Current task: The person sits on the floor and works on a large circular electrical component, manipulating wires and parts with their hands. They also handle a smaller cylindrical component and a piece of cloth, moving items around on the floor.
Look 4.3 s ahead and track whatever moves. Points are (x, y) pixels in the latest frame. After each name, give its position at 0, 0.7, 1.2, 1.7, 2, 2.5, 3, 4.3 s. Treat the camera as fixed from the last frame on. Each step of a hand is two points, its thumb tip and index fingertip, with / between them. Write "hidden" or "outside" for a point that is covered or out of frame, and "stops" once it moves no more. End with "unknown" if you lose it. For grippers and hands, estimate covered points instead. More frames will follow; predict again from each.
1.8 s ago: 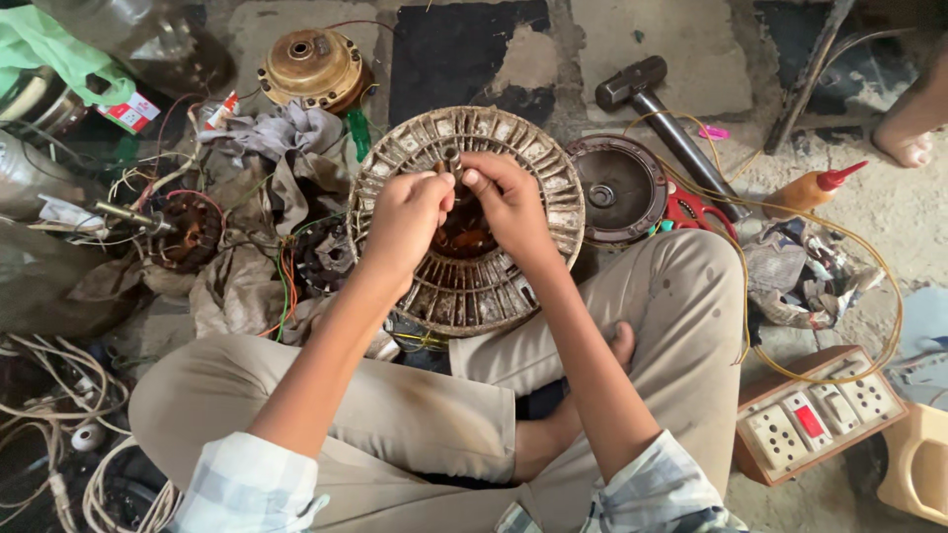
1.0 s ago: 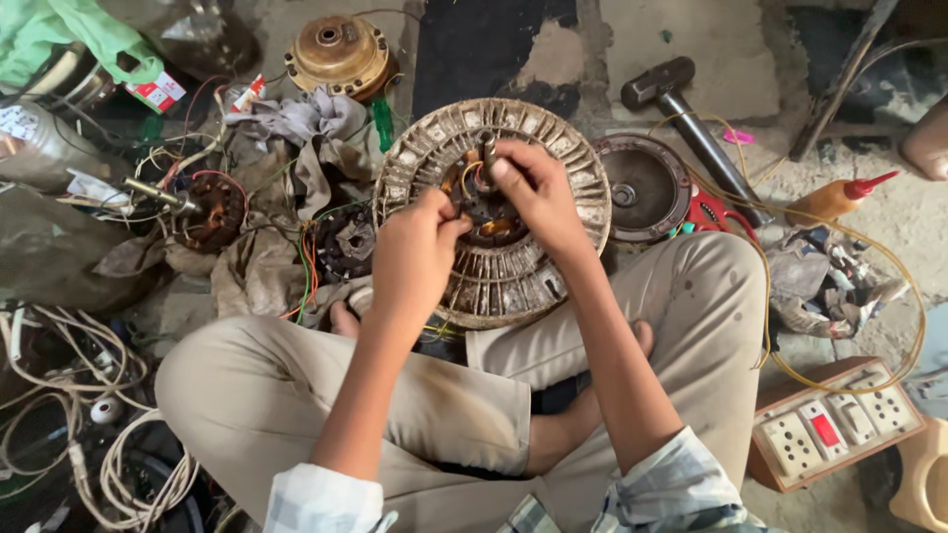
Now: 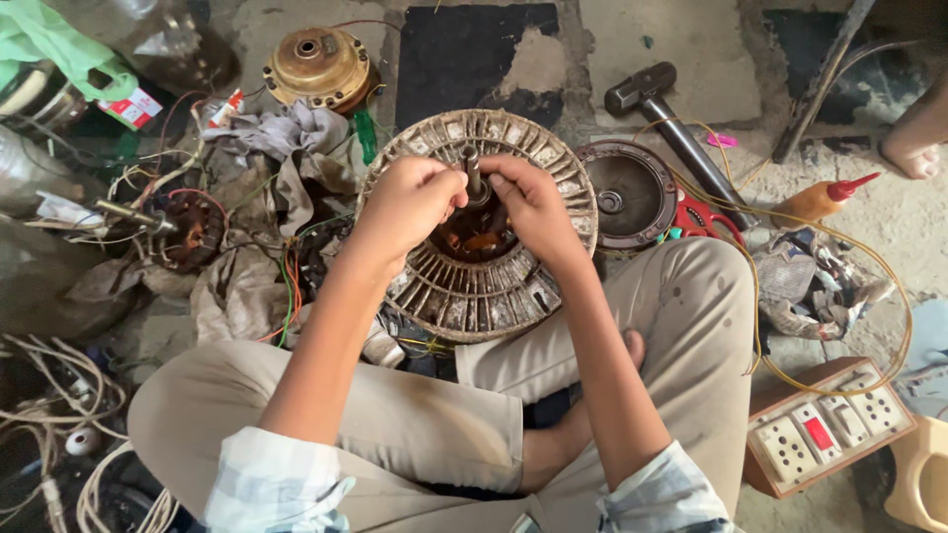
copper-wound stator with shaft: (477, 219) (481, 215) (487, 202) (472, 204) (471, 212) stops
thin wire piece: hidden hidden (512, 170) (506, 151) (516, 158) hidden hidden hidden
left hand: (461, 180)/(459, 208) (478, 173)/(474, 200) (505, 149)/(508, 135) (494, 126)/(480, 121) (495, 141)/(480, 138) (494, 167)/(490, 165) (492, 174)/(493, 163) (485, 167)/(479, 169)
right hand: (489, 182)/(477, 164) (434, 260)/(460, 216) (475, 211)/(477, 202) (491, 211)/(502, 199) (498, 201)/(504, 194) (498, 202)/(505, 191) stops

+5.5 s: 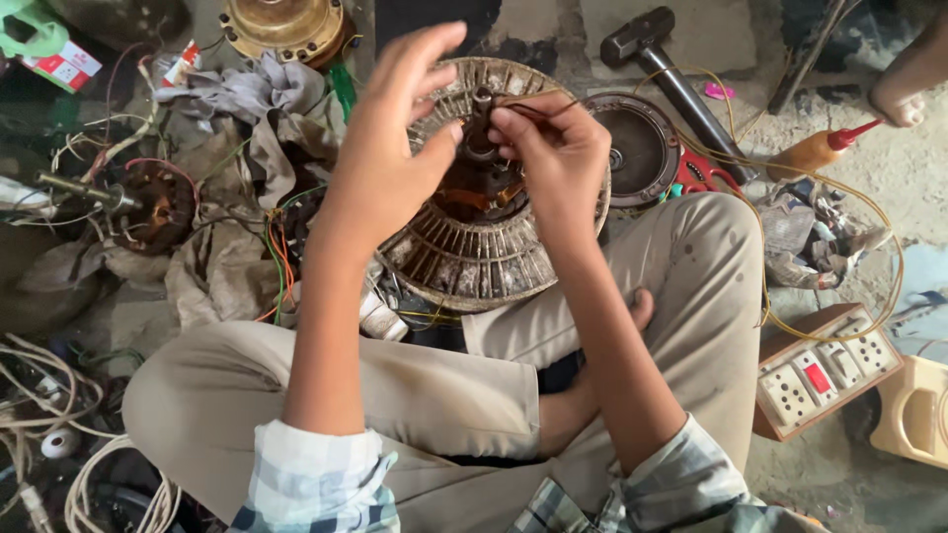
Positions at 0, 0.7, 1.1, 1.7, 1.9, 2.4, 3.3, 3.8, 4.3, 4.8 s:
copper-wound stator with shaft: (478, 170) (484, 176) (510, 171) (510, 175) (498, 196) (491, 183) (499, 181) (467, 159) (250, 152) (239, 148)
large ribbed plastic spool: (483, 181) (483, 181) (483, 181) (483, 181) (483, 181) (483, 181) (483, 181) (486, 196) (450, 45) (428, 58)
thin wire piece: (541, 113) (518, 122) hidden hidden hidden (599, 87) (575, 147) hidden hidden hidden
left hand: (448, 133)/(455, 35) (487, 133)/(480, 89) (501, 131)/(489, 113) (485, 149)/(491, 134) (491, 151)/(479, 165) (441, 136)/(462, 121) (503, 178)/(478, 123) (395, 108)/(435, 124) (105, 126)/(171, 109) (90, 134)/(161, 99)
right hand: (503, 113)/(505, 107) (512, 136)/(518, 123) (512, 123)/(526, 141) (631, 136)/(631, 169) (878, 130)/(850, 155) (615, 95)/(618, 60) (573, 146)/(565, 142) (581, 239)/(574, 221) (560, 71)/(535, 68) (424, 317)/(399, 300)

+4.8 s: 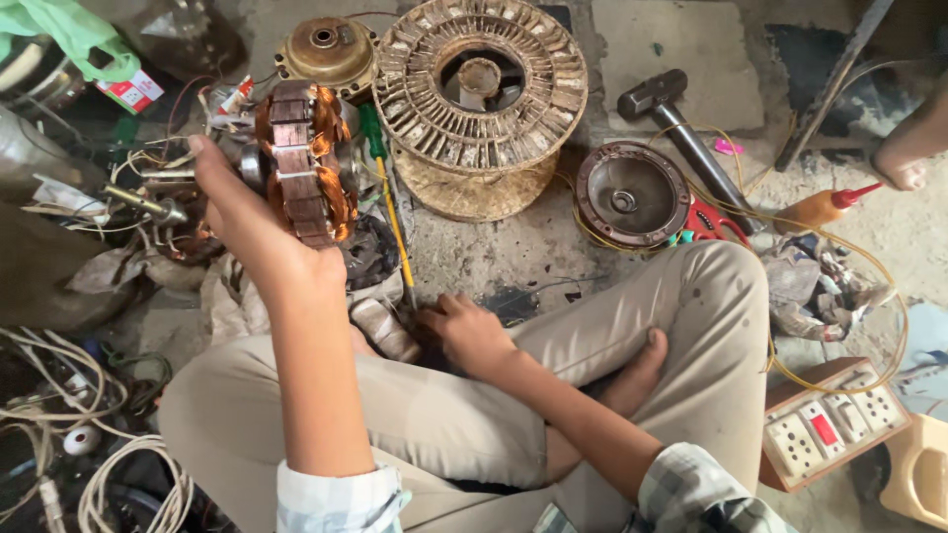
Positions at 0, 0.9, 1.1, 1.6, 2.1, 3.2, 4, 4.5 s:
copper-wound stator with shaft: (305, 163) (211, 198) (192, 205) (6, 316) (41, 289) (98, 267) (118, 257) (161, 249)
stained beige rag: (234, 303) (234, 303) (234, 303) (234, 303) (234, 303) (234, 303) (234, 303) (295, 290)
white capacitor with colored wires: (384, 329) (384, 329) (384, 329) (446, 317) (488, 309) (589, 270) (735, 204) (738, 215)
right hand: (445, 334)/(422, 316) (800, 267)/(816, 241) (579, 286)/(572, 257) (314, 356)/(279, 313) (490, 283)/(489, 283) (520, 276)/(511, 245) (701, 215)/(713, 193) (359, 340)/(351, 288)

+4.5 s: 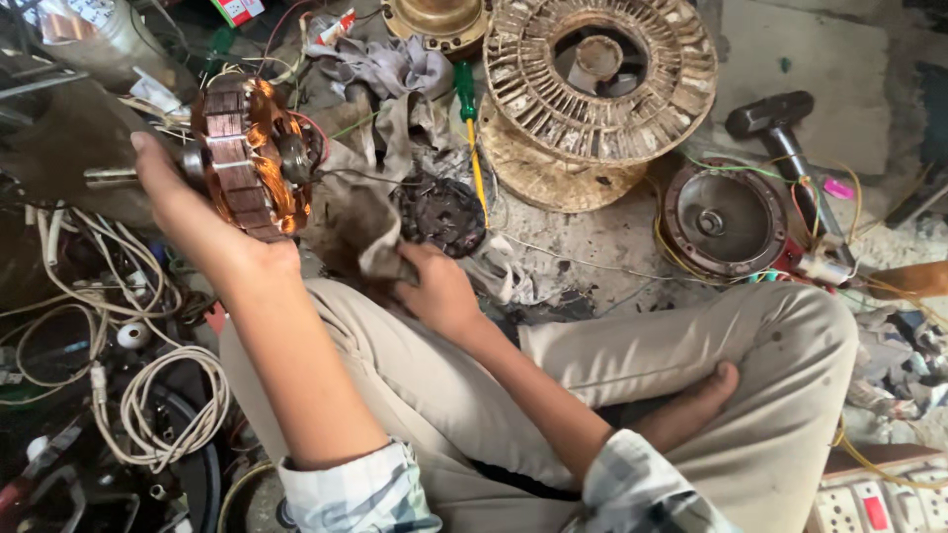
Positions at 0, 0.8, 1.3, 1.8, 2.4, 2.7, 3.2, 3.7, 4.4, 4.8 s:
copper-wound stator with shaft: (252, 157) (247, 145) (267, 148) (591, 231) (597, 242) (592, 267) (578, 264) (584, 256) (723, 262) (675, 263)
stained beige rag: (363, 230) (624, 247) (577, 250) (581, 271) stops
short dark metal pipe: hidden (372, 114) (372, 114) (372, 114) (372, 114) (372, 114) hidden hidden (583, 211) (569, 242)
left hand: (132, 144)/(159, 119) (141, 132)/(183, 90) (162, 131)/(205, 97) (572, 161)/(565, 200) (612, 266)/(595, 192) (597, 289)/(585, 250) (408, 151)/(404, 144) (370, 92)/(323, 74) (573, 235)/(540, 175) (564, 269)/(560, 223)
right hand: (411, 293)/(414, 241) (682, 288)/(673, 236) (546, 264)/(575, 216) (655, 240)/(641, 219) (634, 231)/(619, 223) (625, 260)/(614, 235) (603, 286)/(606, 237) (591, 232)/(595, 213) (780, 244)/(755, 218) (729, 232)/(704, 215)

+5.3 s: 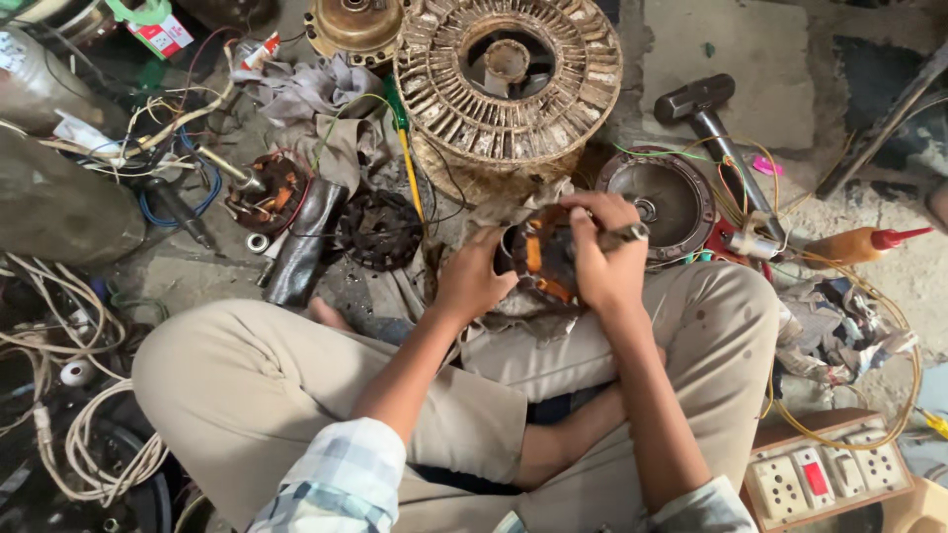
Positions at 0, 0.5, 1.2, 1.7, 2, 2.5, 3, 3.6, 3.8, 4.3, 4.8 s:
copper-wound stator with shaft: (554, 258) (514, 245) (521, 241) (525, 239) (521, 244) (520, 266) (516, 264) (518, 272) (520, 273) (524, 269) (527, 254)
left hand: (520, 272)/(510, 233) (520, 269)/(508, 243) (548, 295)/(486, 190) (549, 286)/(493, 192) (544, 293)/(488, 196) (543, 310)/(477, 213) (541, 312)/(474, 221) (544, 315)/(475, 229) (546, 316)/(479, 231) (556, 311)/(479, 231) (561, 306)/(479, 220)
right hand: (581, 213)/(570, 204) (514, 208)/(515, 197) (576, 252)/(593, 191) (558, 251)/(543, 231) (513, 282)/(514, 259) (508, 293)/(509, 263) (516, 303)/(505, 281) (595, 255)/(589, 239) (586, 254)/(580, 240) (584, 254)/(577, 244) (562, 267)/(552, 256)

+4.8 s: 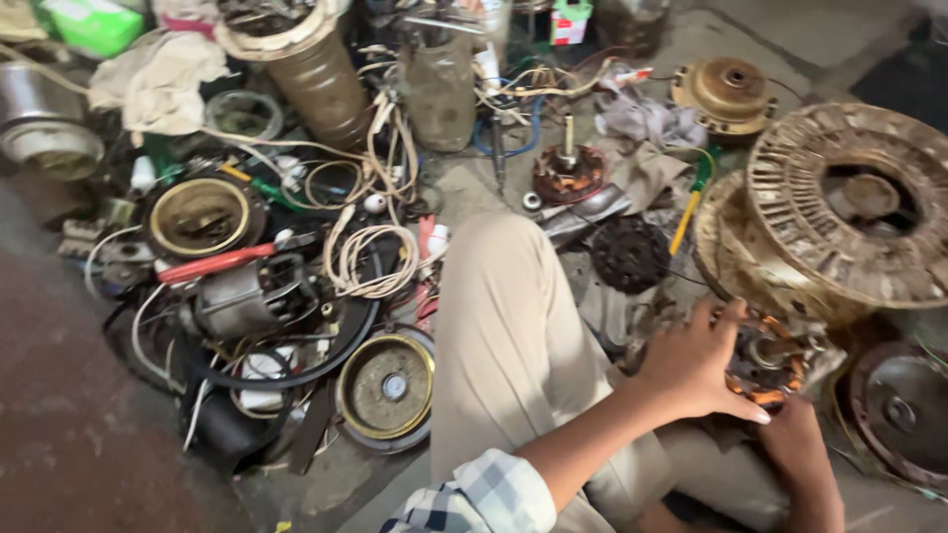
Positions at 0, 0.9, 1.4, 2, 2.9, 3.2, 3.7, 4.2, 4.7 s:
copper-wound stator with shaft: (761, 358) (778, 371) (768, 368) (765, 367) (760, 371) (760, 370) (758, 371) (752, 363) (752, 374)
left hand: (761, 425)/(736, 300) (779, 432)/(754, 307) (770, 427)/(757, 307) (768, 426)/(754, 307) (765, 430)/(752, 307) (764, 430)/(752, 307) (762, 430)/(747, 308) (760, 426)/(747, 307) (752, 432)/(741, 305)
right hand: (748, 399)/(744, 383) (719, 412)/(718, 400) (703, 397)/(722, 366) (739, 396)/(754, 366) (717, 407)/(733, 372) (715, 405)/(731, 371) (726, 408)/(738, 372) outside outside

